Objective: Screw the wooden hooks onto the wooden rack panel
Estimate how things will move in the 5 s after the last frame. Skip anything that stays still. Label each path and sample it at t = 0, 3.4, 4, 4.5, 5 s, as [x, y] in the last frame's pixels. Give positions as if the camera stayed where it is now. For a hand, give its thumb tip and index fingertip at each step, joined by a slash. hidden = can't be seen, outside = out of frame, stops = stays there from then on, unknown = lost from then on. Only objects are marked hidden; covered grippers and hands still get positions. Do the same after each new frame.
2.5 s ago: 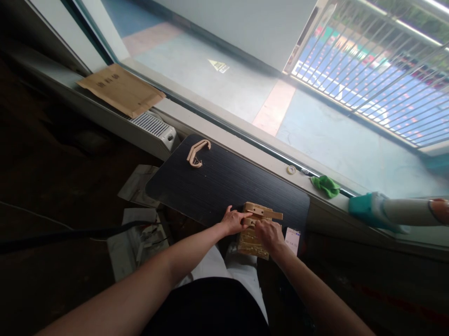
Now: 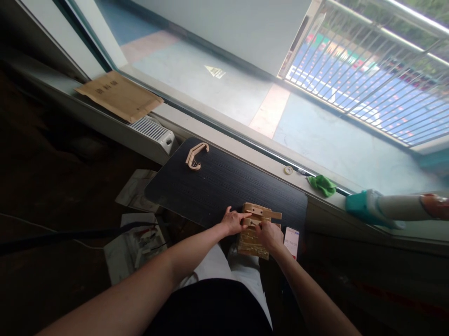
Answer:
small metal hex key: [255, 223] [278, 225] [271, 226] hidden hidden
left hand: [248, 226]/[251, 215] [254, 232]/[250, 224] [248, 222]/[251, 217] stops
right hand: [259, 226]/[261, 228] [284, 235]/[282, 228] [275, 231]/[269, 228] [267, 228]/[262, 229] [260, 223]/[258, 226]

